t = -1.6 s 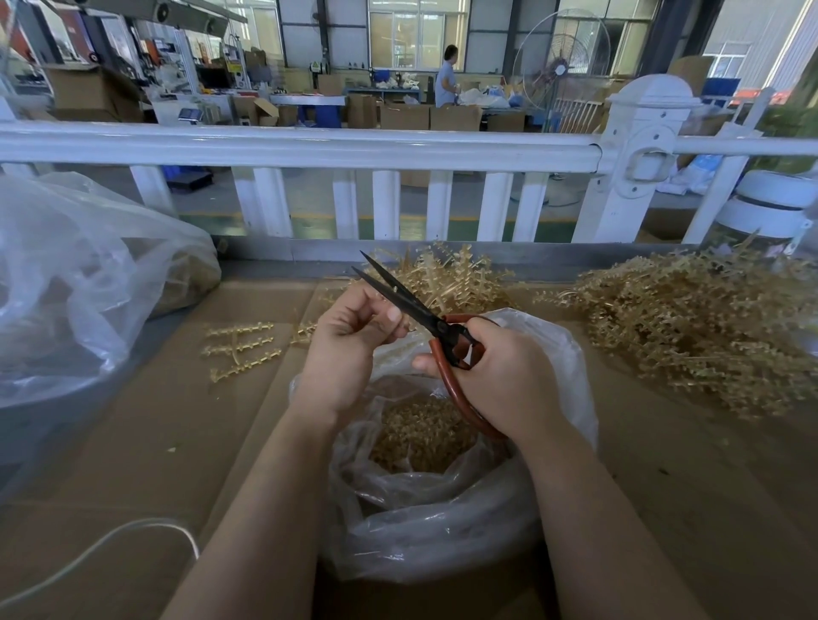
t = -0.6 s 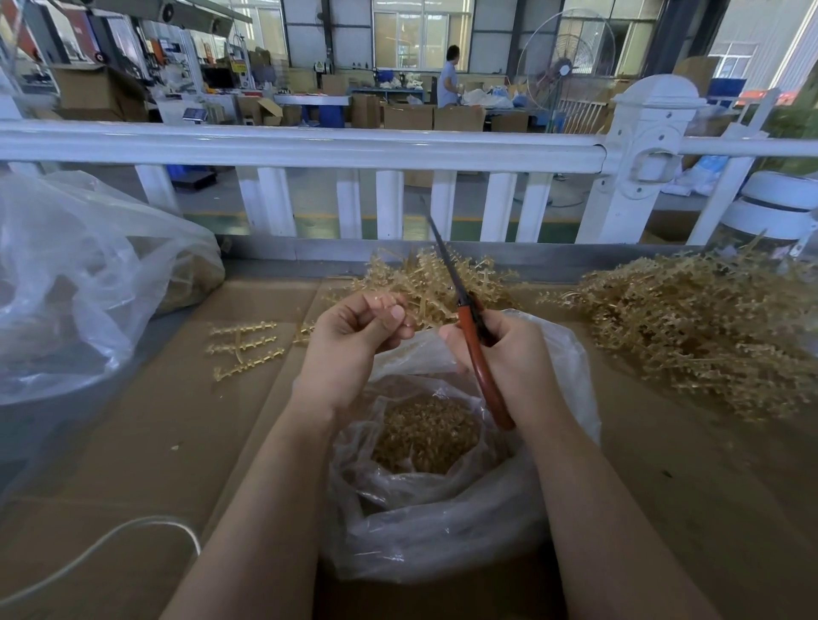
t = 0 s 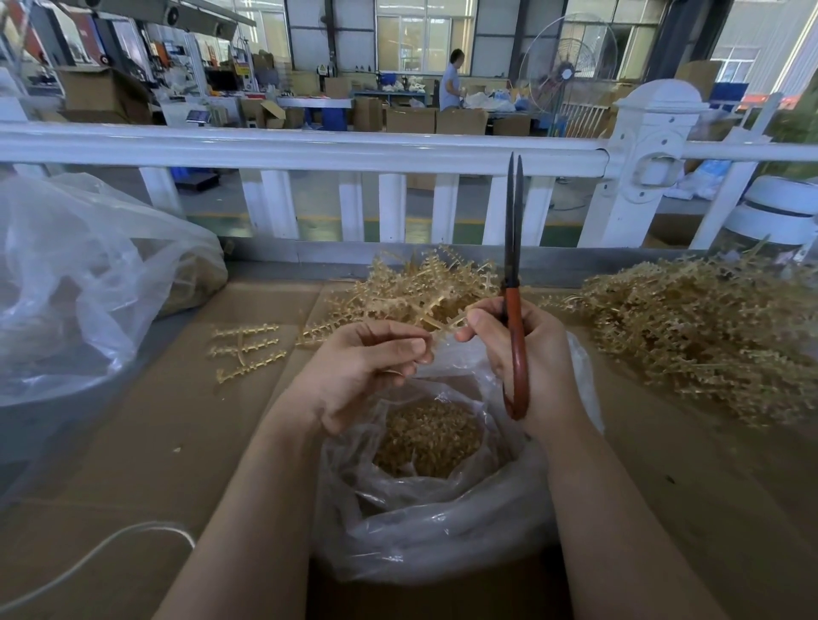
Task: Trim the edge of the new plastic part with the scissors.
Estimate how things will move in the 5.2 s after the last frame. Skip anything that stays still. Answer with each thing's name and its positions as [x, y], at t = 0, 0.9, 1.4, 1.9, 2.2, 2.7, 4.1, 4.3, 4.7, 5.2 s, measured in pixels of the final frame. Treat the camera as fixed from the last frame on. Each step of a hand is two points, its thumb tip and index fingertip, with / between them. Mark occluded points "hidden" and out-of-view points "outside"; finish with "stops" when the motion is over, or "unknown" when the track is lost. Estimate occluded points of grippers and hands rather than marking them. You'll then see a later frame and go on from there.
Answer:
red-handled scissors: [513, 286] [467, 314] [444, 336] [446, 335] [445, 334] [446, 332] [451, 327] stops
gold plastic sprig: [432, 330] [366, 279] [363, 279] [365, 278] [364, 278] [368, 278] [385, 279] [384, 280] [386, 278] [377, 285]
left hand: [424, 349]/[433, 343] [383, 298]/[379, 284] [388, 298]/[384, 287] [390, 299]/[388, 285] [390, 298]/[386, 283] [396, 305]/[390, 290] [408, 315]/[407, 302] [408, 315]/[408, 303] [408, 316]/[408, 301] [401, 311]/[394, 299]
right hand: [469, 312]/[472, 316] [433, 330]/[452, 337] [414, 359]/[446, 350] [412, 361]/[443, 349] [412, 360]/[444, 355] [413, 359]/[445, 350] [419, 351]/[455, 348] stops

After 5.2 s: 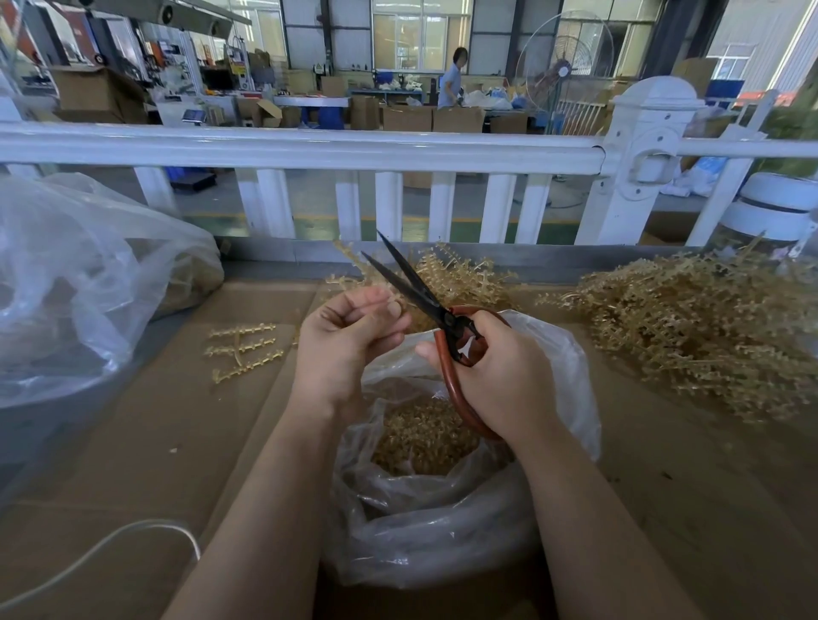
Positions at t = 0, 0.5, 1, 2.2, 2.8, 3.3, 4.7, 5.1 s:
red-handled scissors: [450, 323] [466, 308] [463, 309] [447, 329] stops
gold plastic sprig: [373, 284] [425, 337] [422, 346] [383, 329] [381, 327] [380, 327] [383, 330] [386, 339]
left hand: [397, 310]/[390, 298] [443, 348]/[414, 329] [433, 333]/[433, 335] [385, 305]/[402, 308] [386, 301]/[402, 303] [382, 301]/[387, 310] [383, 301]/[393, 306] [383, 310]/[393, 319]
right hand: [418, 344]/[449, 343] [439, 331]/[441, 338] [431, 329]/[441, 340] [413, 358]/[447, 342] [412, 358]/[442, 343] [414, 359]/[448, 361] [417, 354]/[447, 343] [419, 354]/[448, 337]

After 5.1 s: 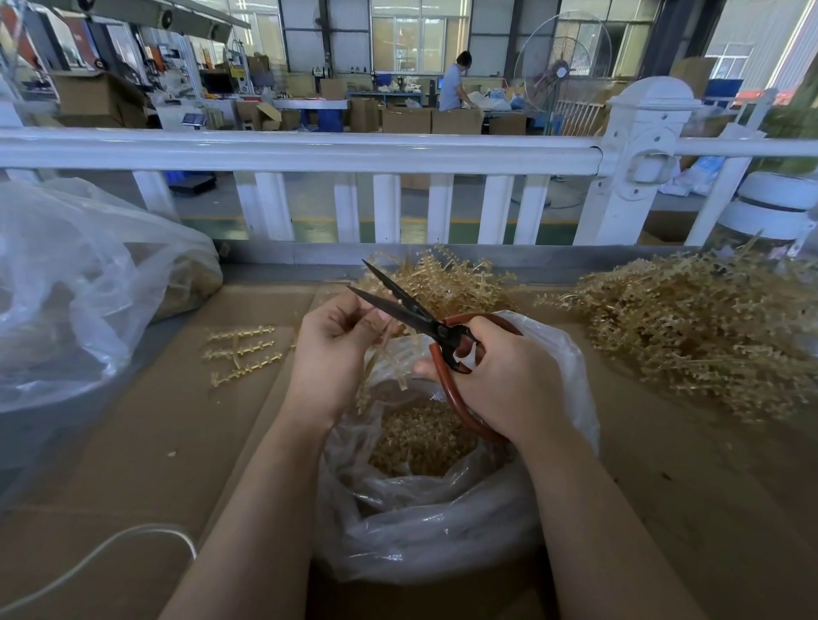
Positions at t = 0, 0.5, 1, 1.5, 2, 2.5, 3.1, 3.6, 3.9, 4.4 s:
red-handled scissors: [445, 336] [443, 334] [445, 336] [443, 337] [442, 339] [442, 336] [442, 336] [442, 335] [442, 336] [456, 316]
gold plastic sprig: [382, 341] [385, 341] [386, 349] [383, 355] [383, 354] [386, 356] [390, 356] [392, 354] [391, 355] [401, 354]
left hand: [380, 312]/[389, 321] [386, 309]/[392, 325] [395, 322]/[404, 326] [381, 312]/[388, 316] [380, 317]/[393, 313] [388, 325]/[397, 321] [391, 321]/[396, 317] stops
right hand: [415, 355]/[444, 339] [414, 358]/[447, 348] [412, 359]/[447, 346] [414, 361]/[446, 351] [414, 359]/[445, 350] [412, 361]/[441, 341] [414, 357]/[444, 349] [411, 358]/[441, 344] [411, 358]/[445, 353] [425, 341]/[436, 349]

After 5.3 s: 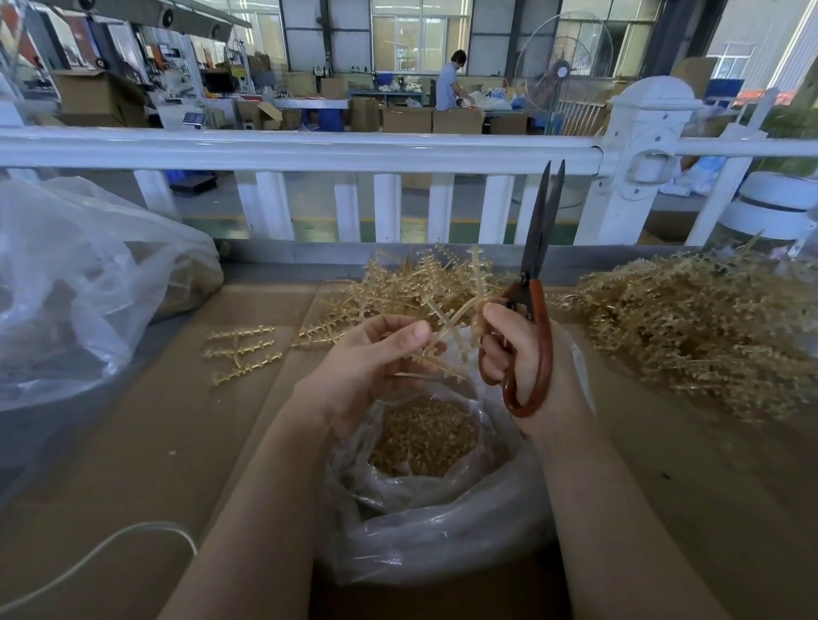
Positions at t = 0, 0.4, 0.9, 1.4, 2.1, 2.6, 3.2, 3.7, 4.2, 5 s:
red-handled scissors: [529, 284] [527, 284] [507, 289] [490, 292] [439, 331] [440, 337] stops
gold plastic sprig: [449, 323] [448, 321] [437, 332] [425, 335] [350, 292] [349, 288] [342, 287] [347, 291] [354, 303] [364, 304]
left hand: [443, 334]/[428, 333] [422, 355]/[407, 339] [452, 368]/[440, 346] [441, 353]/[442, 355] [386, 310]/[383, 311] [389, 316]/[384, 310] [387, 309]/[382, 317] [378, 326]/[392, 316] [392, 333]/[390, 322] [385, 325]/[394, 325]
right hand: [483, 305]/[478, 315] [480, 305]/[476, 312] [466, 315]/[461, 321] [453, 322]/[455, 322] [407, 359]/[437, 340] [412, 365]/[443, 351] [411, 363]/[443, 346] [411, 363]/[442, 346] [408, 364]/[441, 347] [412, 368]/[449, 354]

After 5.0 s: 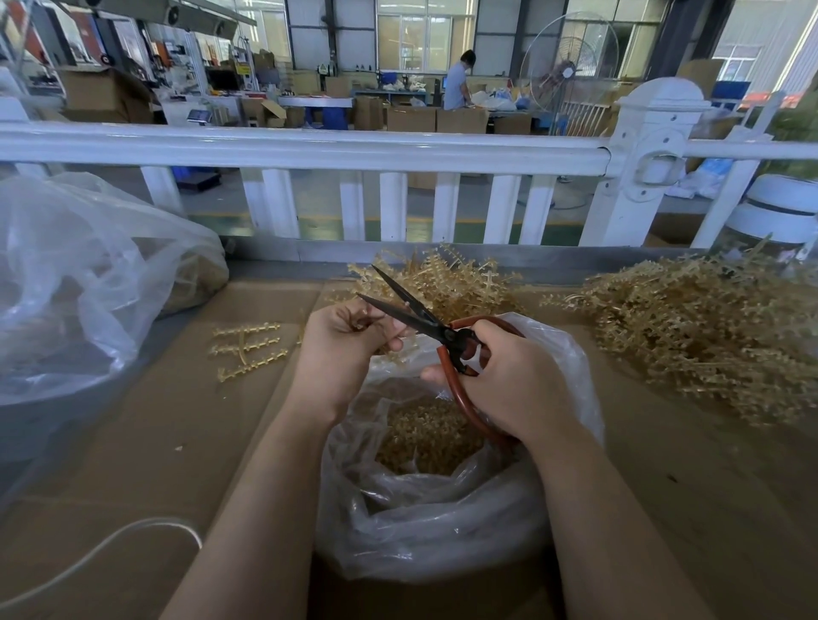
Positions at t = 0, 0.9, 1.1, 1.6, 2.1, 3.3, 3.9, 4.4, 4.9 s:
red-handled scissors: [451, 339] [452, 336] [455, 330] [467, 312] [468, 309] [448, 335] [447, 333] [447, 332] [464, 310]
gold plastic sprig: [373, 303] [375, 298] [376, 297] [420, 327] [430, 322] [399, 330] [400, 330] [400, 329] [423, 334]
left hand: [394, 324]/[403, 324] [396, 315]/[396, 326] [395, 317]/[395, 319] [433, 340]/[427, 332] [437, 329]/[431, 322] [404, 319]/[401, 321] [404, 316]/[404, 316] [403, 315]/[400, 315] [421, 325]/[415, 322]
right hand: [421, 368]/[457, 354] [422, 359]/[457, 356] [424, 353]/[455, 362] [437, 337]/[443, 343] [440, 335]/[443, 346] [420, 363]/[457, 352] [417, 360]/[453, 347] [415, 358]/[446, 342] [432, 333]/[443, 348]

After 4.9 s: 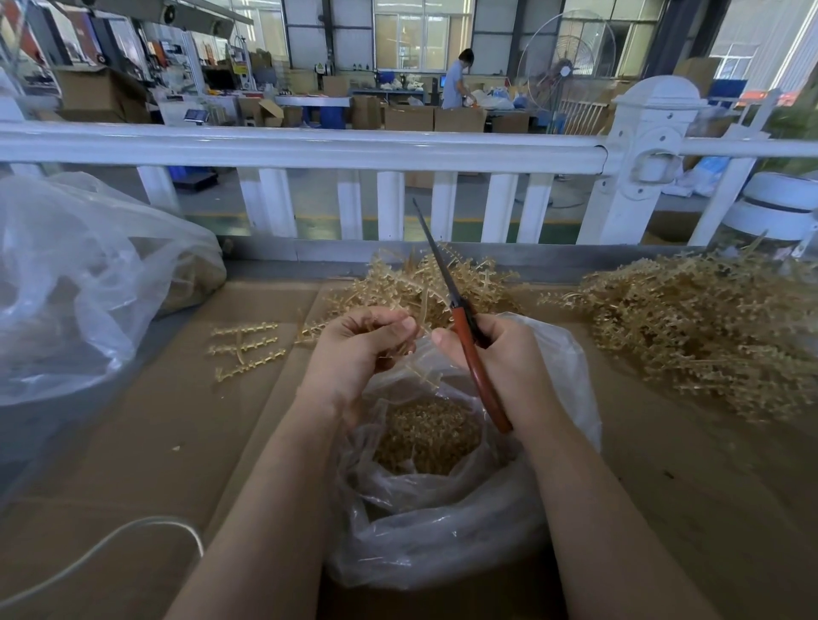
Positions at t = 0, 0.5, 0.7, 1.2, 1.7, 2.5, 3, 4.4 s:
red-handled scissors: [460, 309] [464, 308] [462, 310] [442, 333] [443, 332] [463, 314] [478, 298] [531, 282]
gold plastic sprig: [419, 334] [425, 327] [419, 327] [398, 337] [402, 337] [404, 325] [422, 341] [436, 319]
left hand: [417, 325]/[411, 321] [401, 306]/[397, 306] [390, 303]/[393, 306] [378, 306]/[391, 308] [389, 308]/[397, 307] [378, 299]/[383, 299] [410, 312]/[413, 309] [418, 324]/[408, 316]
right hand: [428, 332]/[439, 348] [439, 331]/[444, 347] [431, 328]/[448, 343] [414, 351]/[450, 343] [416, 354]/[447, 346] [426, 330]/[447, 349] [447, 323]/[447, 338] [489, 295]/[478, 310]

